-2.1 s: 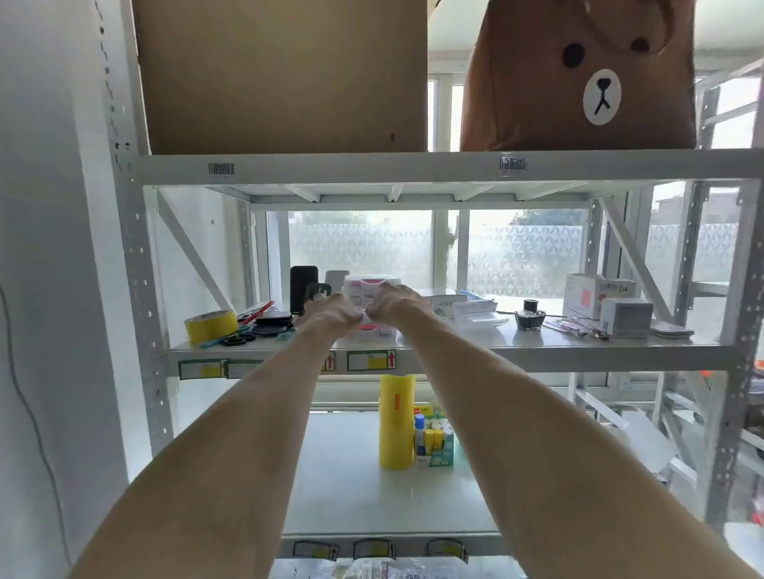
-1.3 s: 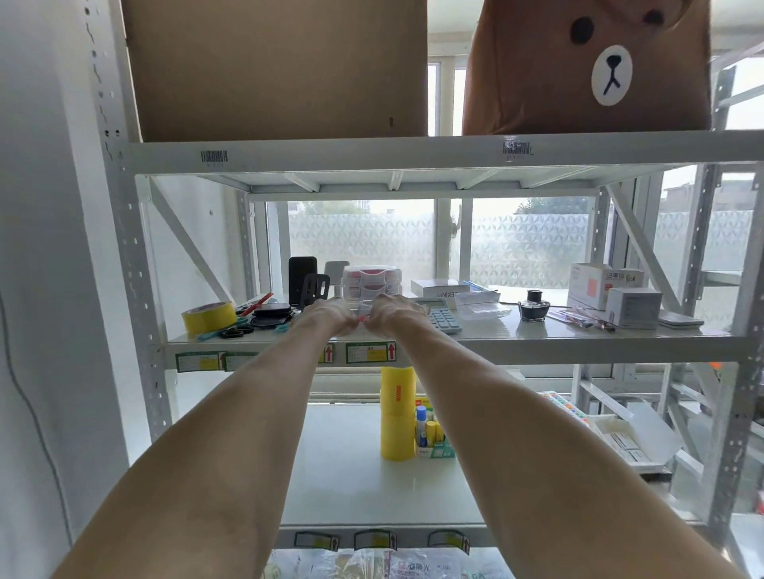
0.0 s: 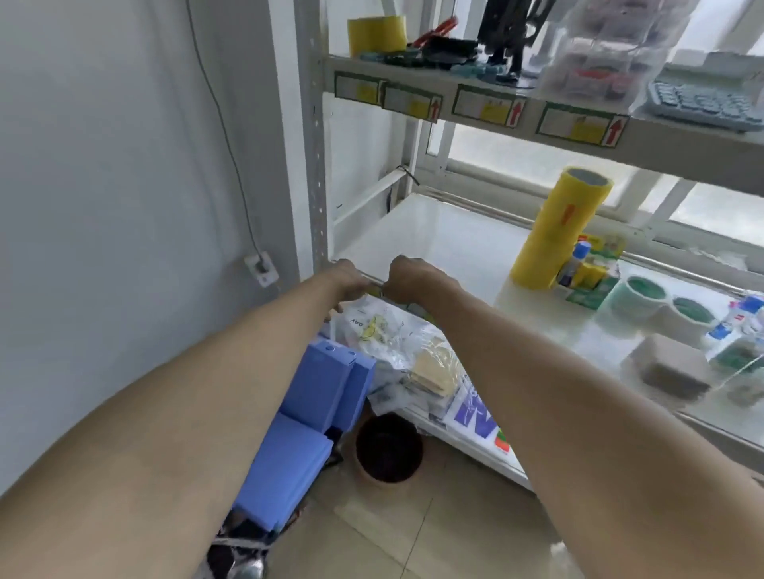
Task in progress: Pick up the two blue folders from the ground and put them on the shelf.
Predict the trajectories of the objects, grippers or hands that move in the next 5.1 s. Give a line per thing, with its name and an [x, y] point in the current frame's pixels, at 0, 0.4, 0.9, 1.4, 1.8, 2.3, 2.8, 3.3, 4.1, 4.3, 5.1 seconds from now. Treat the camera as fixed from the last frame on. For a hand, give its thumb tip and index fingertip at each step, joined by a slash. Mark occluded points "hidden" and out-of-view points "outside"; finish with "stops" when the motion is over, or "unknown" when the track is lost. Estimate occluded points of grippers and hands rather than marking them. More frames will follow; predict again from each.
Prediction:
thin blue folder with red-marked label: [282, 469] [282, 469] [282, 469] [261, 473] [264, 466] [240, 401] [248, 304] [364, 228] [398, 203] [397, 203] [410, 227]
blue folder with green-marked label: [316, 384] [316, 384] [316, 384] [302, 387] [303, 388] [297, 366] [319, 297] [436, 236] [437, 219] [439, 222] [449, 238]
left hand: [366, 286]/[355, 290] [275, 341]/[266, 349] [236, 393]/[214, 410] [206, 438]/[193, 476] [228, 434]/[218, 458] [237, 356]/[224, 371] [249, 292]/[232, 292] [366, 243]/[347, 232] [406, 183]/[393, 173] [405, 186]/[391, 175] [348, 223]/[343, 219]
right hand: [391, 286]/[397, 279] [320, 332]/[323, 328] [296, 346]/[296, 346] [292, 340]/[303, 320] [292, 346]/[303, 327] [285, 333]/[301, 311] [301, 282]/[327, 269] [383, 249]/[428, 234] [406, 185]/[434, 183] [403, 191]/[434, 188] [382, 243]/[390, 236]

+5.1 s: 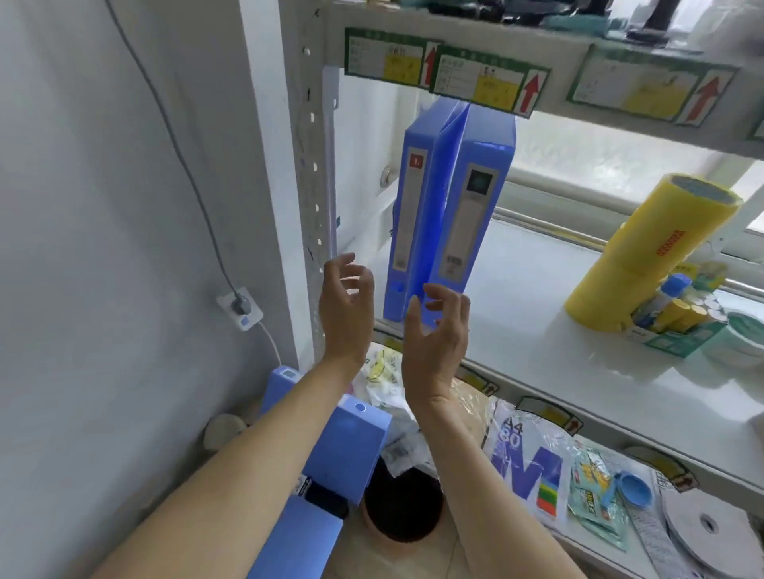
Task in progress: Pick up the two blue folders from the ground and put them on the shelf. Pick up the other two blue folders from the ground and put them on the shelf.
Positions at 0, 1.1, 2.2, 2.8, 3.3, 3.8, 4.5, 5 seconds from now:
blue folder with green-marked label: [296, 540] [257, 545] [241, 506] [231, 468] [472, 451] outside [648, 297] [546, 238]
blue folder with green-marked label: [340, 444] [314, 432] [300, 429] [316, 402] [543, 371] outside [742, 310] [622, 244]
left hand: [364, 269]/[354, 259] [220, 560]/outside [250, 473]/[222, 490] [270, 433]/[213, 443] [461, 453]/[363, 417] [749, 492]/[714, 450] [690, 379]/[628, 321] [594, 240]/[539, 203]
right hand: [417, 298]/[427, 286] [322, 408]/[341, 387] [303, 419]/[318, 389] [304, 420]/[342, 373] [451, 446]/[534, 398] [676, 464]/outside [648, 363]/[723, 353] [573, 243]/[625, 235]

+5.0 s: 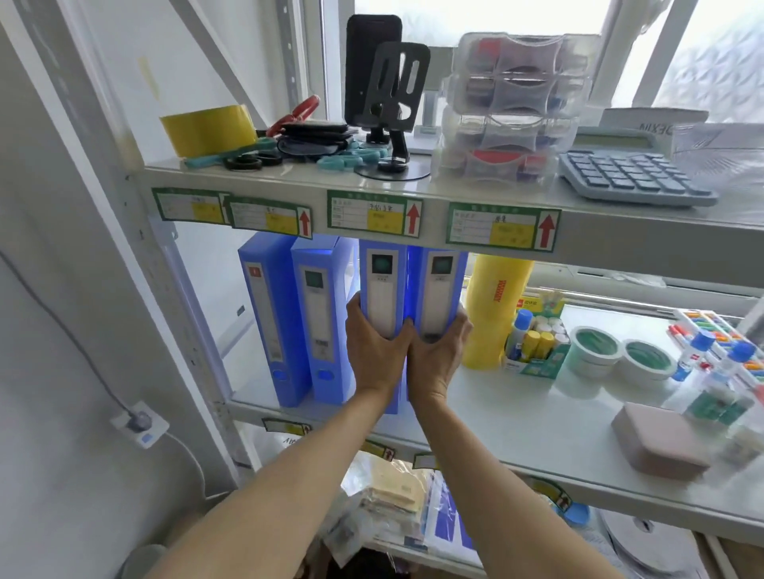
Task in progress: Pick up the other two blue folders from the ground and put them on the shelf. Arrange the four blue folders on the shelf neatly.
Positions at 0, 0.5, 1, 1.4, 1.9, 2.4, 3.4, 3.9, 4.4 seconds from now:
thin blue folder with red-marked label: [273, 316] [273, 316] [273, 316] [293, 314] [297, 311] [294, 311] [286, 309] [279, 303] [280, 305]
blue folder with green-marked label: [382, 316] [372, 318] [374, 325] [369, 324] [368, 325] [364, 323] [356, 321] [355, 322] [349, 322]
blue folder with green-marked label: [437, 313] [418, 314] [420, 326] [409, 323] [406, 325] [403, 326] [395, 324] [395, 327] [388, 325]
left hand: [413, 314]/[369, 290] [394, 321]/[356, 295] [315, 369]/[272, 344] [334, 377]/[300, 345] [333, 365]/[310, 337] [330, 361]/[306, 332] [318, 322]/[291, 292] [306, 298]/[276, 266] [303, 273]/[277, 245]
right hand: [407, 315]/[447, 300] [390, 325]/[432, 310] [392, 367]/[439, 340] [385, 372]/[416, 333] [365, 376]/[397, 348] [364, 377]/[397, 352] [366, 351]/[420, 313] [382, 336]/[436, 297] [387, 298]/[419, 264]

